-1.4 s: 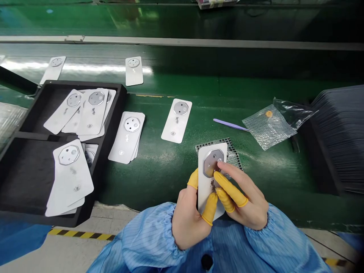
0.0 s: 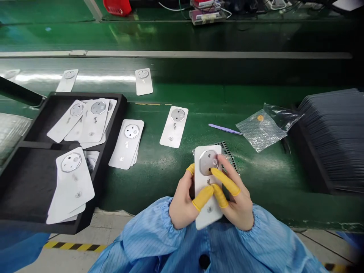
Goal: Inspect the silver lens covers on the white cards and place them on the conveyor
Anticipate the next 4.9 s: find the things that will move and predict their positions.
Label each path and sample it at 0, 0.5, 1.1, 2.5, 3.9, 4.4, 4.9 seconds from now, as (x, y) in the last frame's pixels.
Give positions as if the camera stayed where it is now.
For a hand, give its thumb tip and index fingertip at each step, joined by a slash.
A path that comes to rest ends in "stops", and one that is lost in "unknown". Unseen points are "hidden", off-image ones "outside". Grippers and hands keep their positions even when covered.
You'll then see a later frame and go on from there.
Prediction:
white card with silver lens cover: (208, 186) (197, 188) hidden (178, 185) (148, 151) (118, 142) (118, 142)
clear sheet of black dot stickers: (225, 157) (225, 157) (215, 164) (207, 171) (208, 171) (213, 165) (218, 168)
left hand: (216, 189)/(209, 164) (204, 175)/(203, 166) unknown
right hand: (215, 188)/(216, 170) (210, 192)/(215, 172) (221, 181)/(218, 172) (212, 171)/(210, 166) (213, 181)/(211, 162) (216, 177)/(211, 169) (219, 176)/(214, 169)

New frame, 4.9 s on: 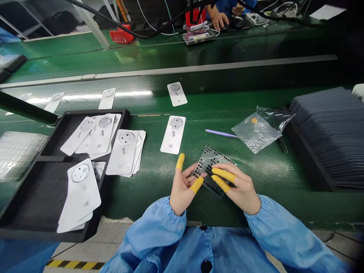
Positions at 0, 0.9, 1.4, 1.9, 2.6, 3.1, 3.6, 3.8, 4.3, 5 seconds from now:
white card with silver lens cover: (177, 94) (177, 94) (187, 93) (195, 117) (214, 180) (213, 180) (206, 178) (212, 181) (200, 188) (161, 183)
clear sheet of black dot stickers: (214, 170) (215, 175) (211, 179) (200, 170) (200, 170) (200, 170) (200, 170) (200, 170) (200, 170) (214, 173)
left hand: (205, 177)/(185, 156) (200, 190)/(212, 178) (197, 101)/(186, 92) unknown
right hand: (217, 178)/(211, 171) (210, 177)/(207, 176) (213, 178)/(209, 174) (221, 174)/(217, 169) (225, 179)/(226, 167) (223, 189)/(219, 174) (212, 190)/(212, 168) (229, 179)/(236, 157) (212, 183)/(215, 156) (215, 187)/(206, 178)

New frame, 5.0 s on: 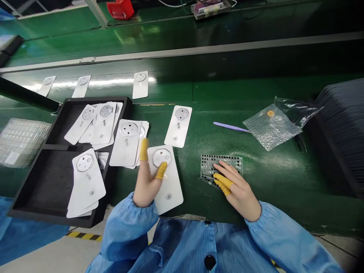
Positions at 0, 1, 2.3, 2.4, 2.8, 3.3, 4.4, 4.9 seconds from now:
white card with silver lens cover: (165, 178) (203, 197) (213, 186) (213, 186) (210, 194) (214, 191) (214, 188) (212, 190)
clear sheet of black dot stickers: (221, 170) (226, 176) (232, 165) stops
left hand: (170, 163)/(160, 147) (208, 183)/(212, 177) (210, 189)/(213, 183) (211, 190)/(215, 181) (212, 195)/(217, 186) (213, 196)/(219, 174) (215, 192)/(220, 176) (209, 177)/(211, 172)
right hand: (221, 185)/(213, 175) (218, 176)/(211, 168) (225, 190)/(216, 175) (226, 190)/(217, 174) (217, 197)/(208, 175) (214, 206)/(212, 176) (215, 207)/(213, 169) (222, 182)/(234, 159)

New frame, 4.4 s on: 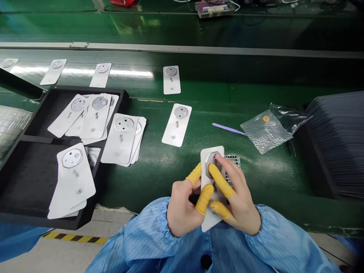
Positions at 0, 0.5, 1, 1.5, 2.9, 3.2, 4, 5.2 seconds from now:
white card with silver lens cover: (212, 187) (211, 190) (195, 188) (131, 140) (126, 141) stops
white card with silver lens cover: (172, 80) (172, 80) (172, 80) (172, 80) (172, 80) (172, 80) (205, 80) (232, 195)
clear sheet of black dot stickers: (231, 165) (231, 165) (231, 165) (231, 165) (214, 178) (217, 178) (215, 169) (215, 169)
left hand: (215, 192)/(219, 176) (210, 176)/(212, 172) (189, 165)/(192, 168) (131, 127)/(128, 121) (209, 175)/(209, 175) (209, 177)/(210, 175) (205, 75)/(201, 65) (223, 195)/(230, 174)
right hand: (214, 206)/(214, 169) (220, 182)/(235, 160) (212, 184)/(214, 165) (212, 184)/(207, 179) (213, 185)/(209, 176) (212, 179)/(204, 174) (214, 175)/(210, 169) (238, 192)/(231, 180)

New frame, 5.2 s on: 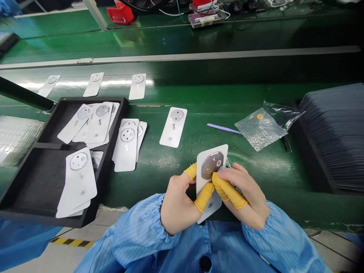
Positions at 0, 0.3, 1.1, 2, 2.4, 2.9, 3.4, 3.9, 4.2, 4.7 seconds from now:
white card with silver lens cover: (210, 183) (206, 181) (169, 176) (200, 184) (172, 170) (197, 178) (197, 182) (200, 184) (202, 180) (195, 183)
clear sheet of black dot stickers: (210, 168) (210, 168) (210, 174) (214, 161) (209, 163) (208, 153) stops
left hand: (214, 190)/(219, 169) (212, 189)/(215, 173) (169, 169)/(170, 163) (201, 179)/(207, 176) (174, 169)/(167, 152) (197, 188)/(196, 182) (198, 189)/(198, 179) (203, 194)/(202, 186) (205, 184)/(204, 162) (194, 169)/(197, 170)
right hand: (228, 187)/(218, 174) (214, 192)/(209, 174) (216, 183)/(210, 173) (206, 177)/(199, 172) (207, 170)/(204, 165) (207, 182)/(196, 168) (202, 190)/(194, 169) (205, 191)/(197, 170) (214, 183)/(209, 161) (206, 181)/(212, 153)

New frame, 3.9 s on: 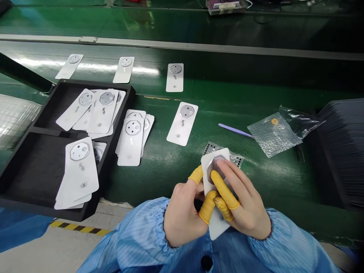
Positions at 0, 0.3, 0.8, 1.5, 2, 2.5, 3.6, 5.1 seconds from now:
white card with silver lens cover: (217, 191) (221, 189) (213, 191) (128, 137) (130, 141) stops
white card with silver lens cover: (175, 77) (175, 77) (175, 77) (175, 77) (175, 77) (175, 77) (204, 61) (245, 170)
clear sheet of black dot stickers: (229, 158) (229, 158) (229, 158) (222, 168) (232, 167) (233, 171) (252, 167) (252, 167)
left hand: (216, 200)/(216, 193) (221, 191)/(220, 167) (211, 174)/(210, 174) (138, 127)/(132, 122) (215, 176)/(205, 162) (214, 177)/(207, 164) (208, 73)/(204, 77) (228, 200)/(231, 184)
right hand: (218, 198)/(214, 176) (229, 190)/(230, 168) (218, 186)/(230, 158) (223, 181)/(218, 170) (232, 185)/(229, 175) (218, 176)/(213, 172) (239, 169)/(238, 165) (231, 190)/(231, 173)

